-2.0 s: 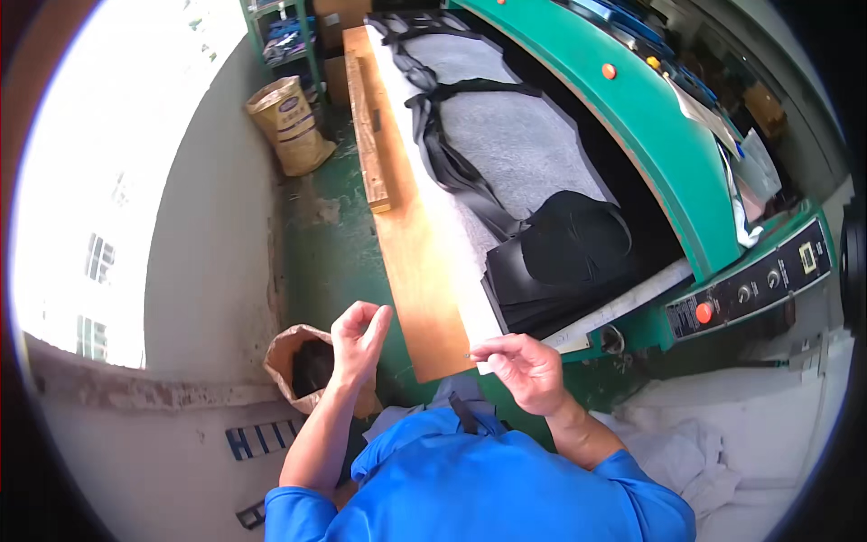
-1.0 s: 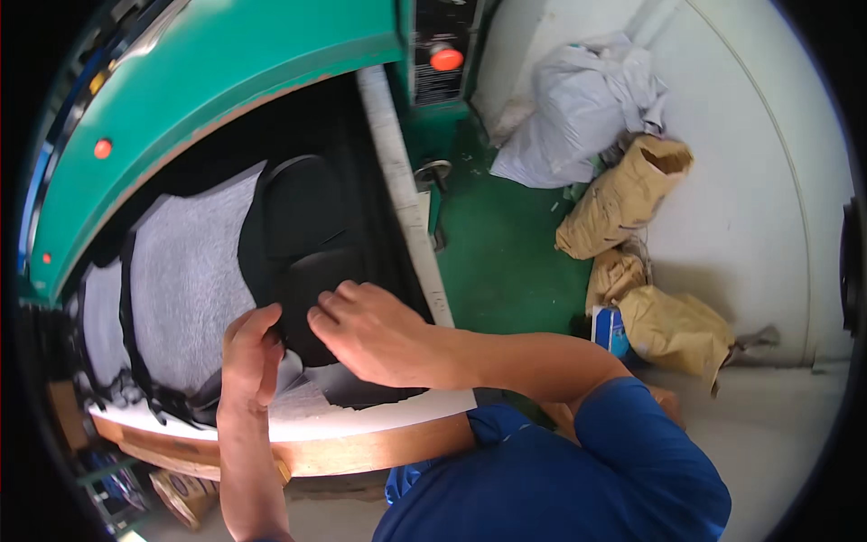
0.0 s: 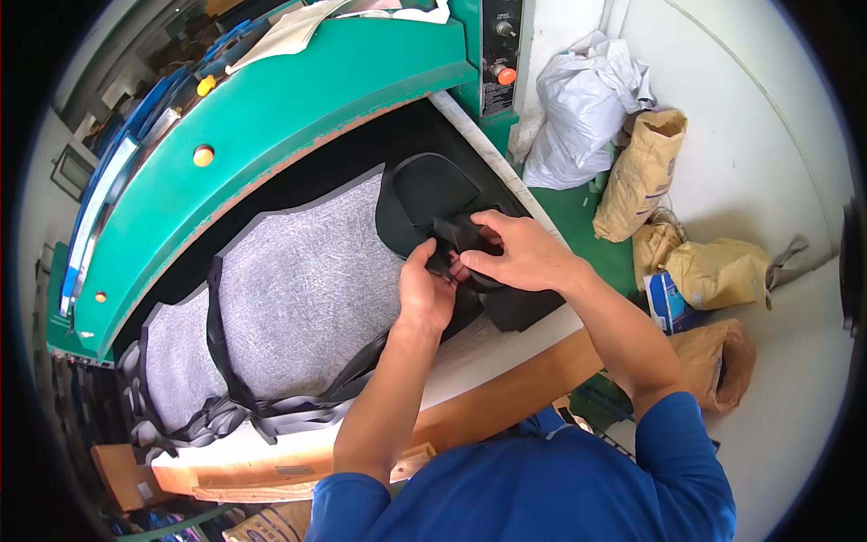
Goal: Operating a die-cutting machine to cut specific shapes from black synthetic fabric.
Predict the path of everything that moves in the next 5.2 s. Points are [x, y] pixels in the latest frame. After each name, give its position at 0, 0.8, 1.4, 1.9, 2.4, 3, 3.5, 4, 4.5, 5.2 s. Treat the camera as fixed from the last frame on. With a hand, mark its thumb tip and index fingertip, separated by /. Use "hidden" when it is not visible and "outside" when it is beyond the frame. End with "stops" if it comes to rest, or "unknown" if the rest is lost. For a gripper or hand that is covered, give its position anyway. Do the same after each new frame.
stack of rounded black fabric cutouts: [467, 244] [490, 207] [413, 171] [402, 167] [408, 165] [416, 158] [427, 143] [489, 149] [649, 350] [571, 488]
small black fabric scrap: hidden hidden hidden hidden hidden hidden hidden hidden [449, 186] [581, 477]
left hand: [430, 239]/[445, 238] [414, 269]/[421, 270] [403, 191]/[402, 202] [400, 186]/[404, 191] [396, 189]/[410, 186] [400, 187]/[417, 180] [408, 181]/[423, 175] [416, 196]/[399, 164] [434, 199]/[432, 198] [570, 469]/[569, 464]
right hand: [470, 256]/[475, 221] [506, 227]/[503, 207] [433, 193]/[430, 178] [431, 184]/[434, 166] [419, 192]/[430, 144] [431, 189]/[442, 126] [432, 169]/[460, 128] [499, 137]/[520, 125] [679, 366]/[674, 340] [559, 486]/[575, 494]

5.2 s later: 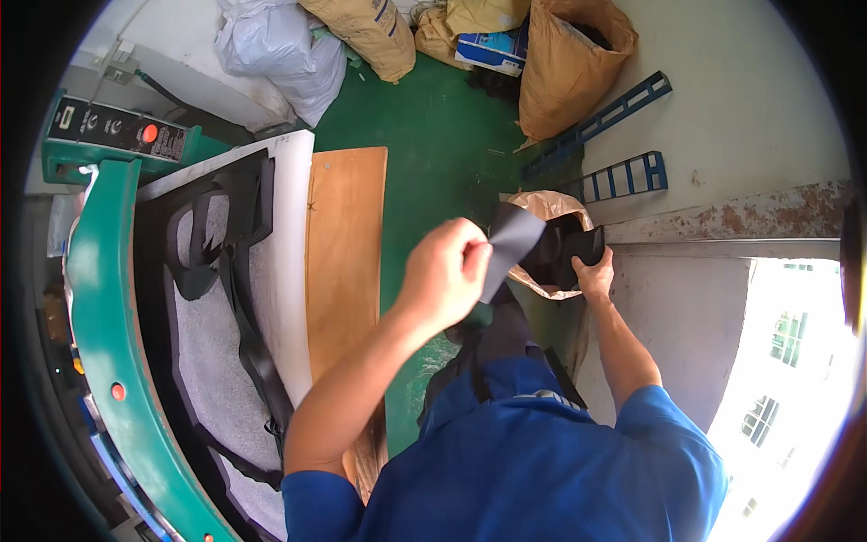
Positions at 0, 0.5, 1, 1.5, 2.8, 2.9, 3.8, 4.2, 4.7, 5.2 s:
stack of rounded black fabric cutouts: [584, 247] [552, 248] hidden hidden hidden hidden hidden hidden hidden hidden
large layered black fabric sheets: [183, 386] [183, 386] [183, 386] [183, 386] [225, 414] [228, 417] [228, 427] [223, 428] [225, 426] [223, 395]
small black fabric scrap: [511, 243] [478, 276] hidden hidden hidden hidden hidden hidden hidden hidden
left hand: [486, 250]/[478, 248] [507, 307]/[495, 290] [312, 518]/[303, 515] outside [252, 525]/[250, 524] [253, 525]/[252, 525] [267, 526]/[269, 524] [264, 524]/[261, 523] [264, 524]/[258, 525] [253, 518]/[255, 516]
right hand: [575, 257]/[601, 246] [562, 256]/[560, 251] [288, 223]/[274, 204] [205, 355]/[192, 348] [181, 301]/[180, 301] [182, 301]/[181, 301] [181, 316]/[180, 316] [177, 317]/[173, 320] [177, 317]/[169, 315] [176, 281]/[174, 273]

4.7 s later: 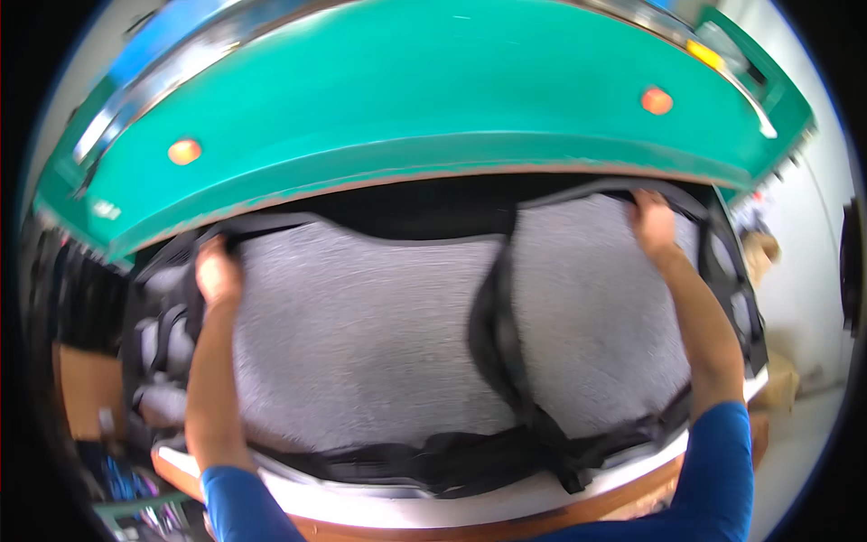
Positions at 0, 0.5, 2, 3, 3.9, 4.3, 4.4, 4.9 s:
large layered black fabric sheets: [494, 251] [516, 240] [528, 254] [483, 249] [504, 341] [493, 362] [486, 363] [463, 378]
left hand: [232, 250]/[226, 234] [245, 233]/[245, 233] [240, 234]/[228, 226] [212, 256]/[212, 254] [197, 404]/[196, 398] [204, 402]/[202, 393] [206, 405]/[204, 396] [300, 452]/[294, 442]
right hand: [638, 208]/[638, 194] [645, 197]/[647, 192] [658, 182]/[664, 178] [640, 211]/[640, 210] [684, 360]/[686, 354] [682, 370]/[685, 362] [679, 379]/[686, 368] [606, 446]/[610, 439]

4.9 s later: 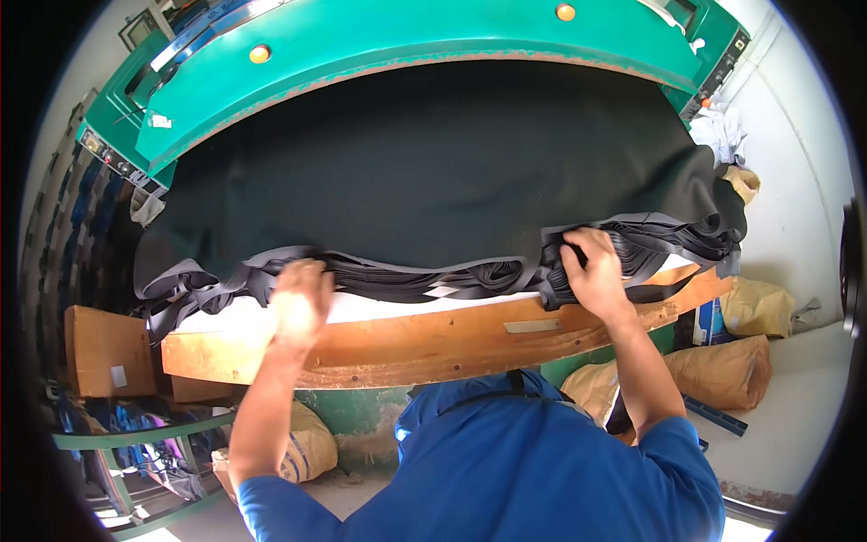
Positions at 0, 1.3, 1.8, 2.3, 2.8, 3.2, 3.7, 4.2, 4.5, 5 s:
large layered black fabric sheets: [447, 190] [442, 194] [418, 203] [392, 190] [405, 189] [401, 187] [442, 178] [449, 176] [440, 177] [417, 180]
left hand: [314, 273]/[310, 263] [528, 318]/[530, 316] [431, 299]/[405, 277] [489, 206]/[482, 178] [473, 251]/[470, 232] [467, 237]/[467, 224] [449, 215]/[454, 211] [450, 210]/[451, 211] [446, 214]/[451, 212] [478, 237]/[481, 229]
right hand: [577, 247]/[579, 240] [568, 253]/[566, 240] [559, 255]/[540, 251] [554, 200]/[533, 193] [558, 176]/[543, 189] [567, 200]/[554, 200] [591, 249]/[584, 237] [542, 221]/[539, 220] [533, 213]/[525, 215] [518, 210]/[518, 219]

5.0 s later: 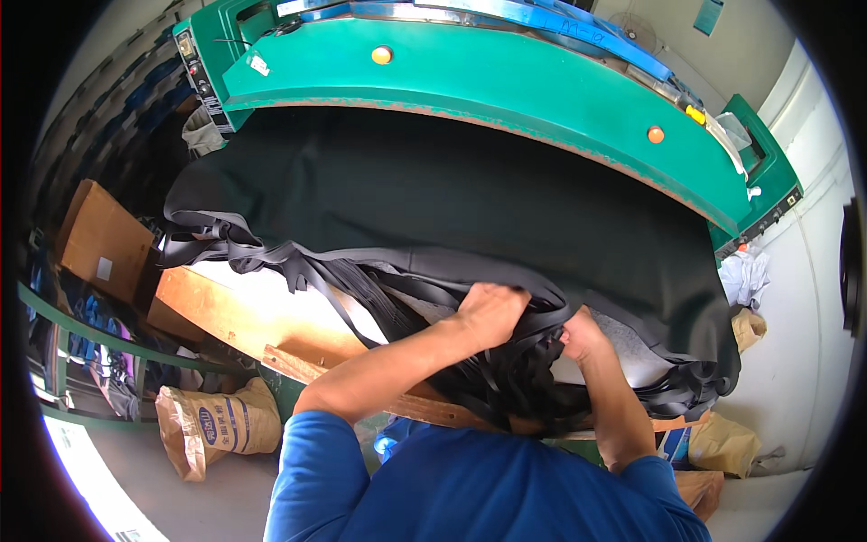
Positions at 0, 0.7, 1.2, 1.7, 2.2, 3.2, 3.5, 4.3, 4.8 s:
large layered black fabric sheets: [474, 237] [465, 237] [472, 250] [481, 250] [502, 262] [495, 243] [503, 253] [603, 298] [636, 295]
left hand: [508, 309]/[513, 302] [495, 317]/[494, 308] [459, 320]/[462, 311] [502, 341]/[506, 311] [493, 345]/[502, 327] [484, 293]/[481, 286] [498, 315]/[499, 305] [469, 476]/[466, 465] [389, 414]/[376, 403]
right hand: [550, 296]/[547, 305] [550, 318]/[543, 319] [547, 326]/[542, 338] [553, 324]/[544, 327] [552, 328]/[540, 334] [566, 309]/[565, 333] [558, 300]/[556, 324] [526, 374]/[519, 386] [672, 382]/[673, 374]

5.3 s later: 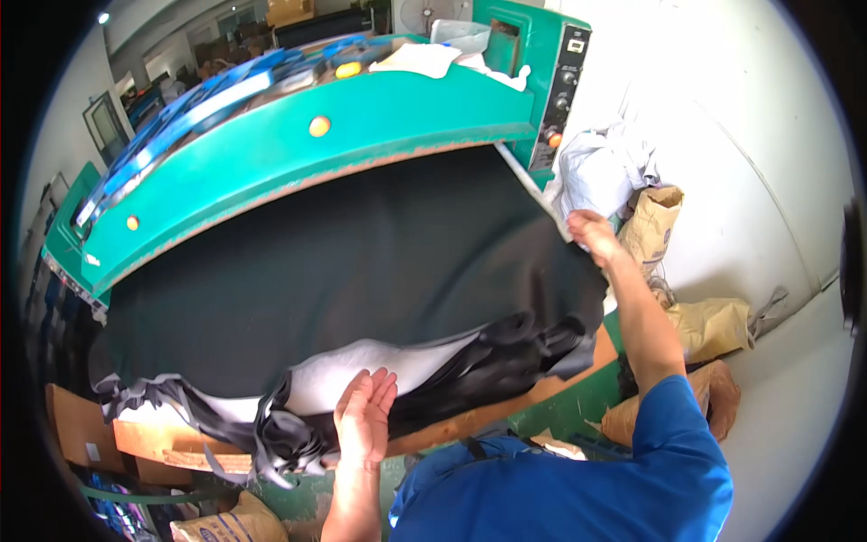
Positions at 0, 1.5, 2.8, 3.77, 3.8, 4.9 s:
large layered black fabric sheets: [359, 285] [438, 257] [436, 259] [416, 263] [412, 264] [375, 305]
left hand: [364, 381]/[369, 370] [474, 301]/[477, 299] [456, 343]/[473, 336] [437, 370]/[435, 358] [435, 369]/[430, 361] [471, 356]/[461, 338]
right hand: [570, 217]/[568, 216] [562, 256]/[540, 278] [560, 291]/[555, 292] [549, 308]/[541, 311] [549, 308]/[542, 311] [603, 318]/[595, 318]

